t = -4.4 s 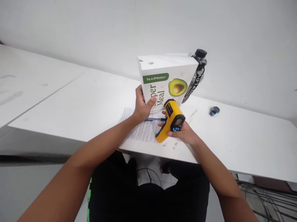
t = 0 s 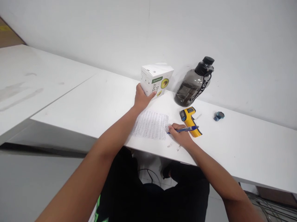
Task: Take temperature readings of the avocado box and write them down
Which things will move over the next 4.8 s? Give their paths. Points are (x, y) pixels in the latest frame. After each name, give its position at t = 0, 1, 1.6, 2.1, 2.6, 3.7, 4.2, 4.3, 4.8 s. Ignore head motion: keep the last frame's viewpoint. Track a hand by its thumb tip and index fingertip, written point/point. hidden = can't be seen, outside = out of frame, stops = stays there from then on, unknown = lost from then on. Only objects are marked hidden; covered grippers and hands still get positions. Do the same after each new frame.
white avocado meal box: (157, 81) (157, 80) (156, 81) (151, 82) (154, 82) (173, 93) (174, 94) (174, 93) (150, 81)
yellow infrared thermometer: (189, 120) (189, 120) (189, 120) (187, 116) (182, 111) (189, 112) (189, 112) (189, 113) (195, 110)
blue pen: (183, 129) (189, 127) (160, 118) (160, 113) stops
left hand: (156, 93)/(144, 85) (156, 93)/(143, 83) (155, 91)/(143, 84) (148, 83)/(141, 83) (151, 84)/(142, 81) (164, 102)/(156, 84) (164, 104)/(156, 85) (164, 103)/(156, 85) (150, 88)/(134, 79)
right hand: (167, 126)/(176, 134) (175, 118)/(173, 126) (172, 124)/(170, 117) (182, 123)/(188, 121) (179, 122)/(180, 111) (181, 122)/(183, 117) (181, 123)/(184, 118) (180, 122)/(184, 117) (184, 115)/(187, 112)

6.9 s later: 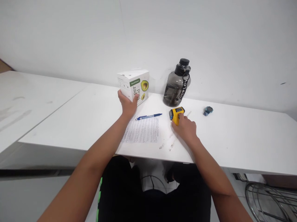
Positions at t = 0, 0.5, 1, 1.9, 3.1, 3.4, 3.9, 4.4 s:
blue pen: (148, 117) (148, 117) (149, 119) (147, 127) (169, 131) stops
right hand: (174, 122)/(178, 118) (163, 121)/(163, 112) (162, 123)/(159, 114) (156, 125)/(153, 122) (156, 128)/(167, 135) stops

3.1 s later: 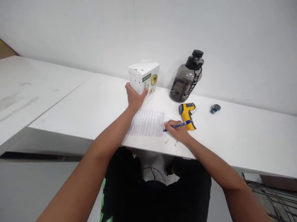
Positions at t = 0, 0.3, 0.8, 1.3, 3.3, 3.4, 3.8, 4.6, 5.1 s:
white avocado meal box: (144, 78) (145, 78) (145, 78) (145, 78) hidden (144, 78) (144, 78) (151, 79) (166, 88)
yellow infrared thermometer: (187, 114) (187, 114) (187, 114) (187, 114) (187, 114) (187, 114) (186, 112) (184, 106) (181, 107)
blue pen: (178, 126) (177, 126) (177, 125) (178, 125) (160, 113) stops
right hand: (162, 123)/(173, 130) (162, 123)/(172, 131) (163, 123)/(173, 130) (163, 123)/(173, 130) (170, 117)/(168, 114) (173, 115)/(172, 112) (180, 114)/(190, 109) (175, 115)/(179, 114) (176, 118)/(177, 113)

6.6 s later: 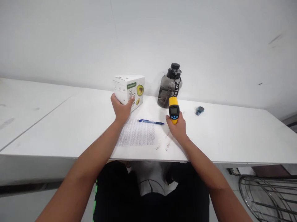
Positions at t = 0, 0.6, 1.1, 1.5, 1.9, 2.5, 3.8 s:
yellow infrared thermometer: (174, 110) (175, 109) (174, 110) (172, 112) (175, 114) (176, 118) (176, 118)
blue pen: (151, 122) (151, 122) (151, 122) (151, 122) (151, 122) (149, 125) (166, 132)
right hand: (167, 117)/(171, 113) (168, 116)/(172, 113) (168, 115)/(171, 113) (169, 118)/(173, 114) (173, 120)/(178, 115) (158, 127)/(158, 126) (152, 133)/(164, 138)

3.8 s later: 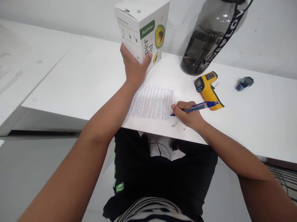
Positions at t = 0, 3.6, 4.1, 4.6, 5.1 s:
yellow infrared thermometer: (208, 89) (208, 89) (208, 89) (208, 89) (209, 80)
blue pen: (194, 109) (193, 108) (192, 109) (180, 108) (168, 98)
right hand: (169, 106)/(185, 114) (168, 104)/(186, 113) (167, 105)/(185, 114) (174, 97)/(172, 94) (192, 91)/(195, 86)

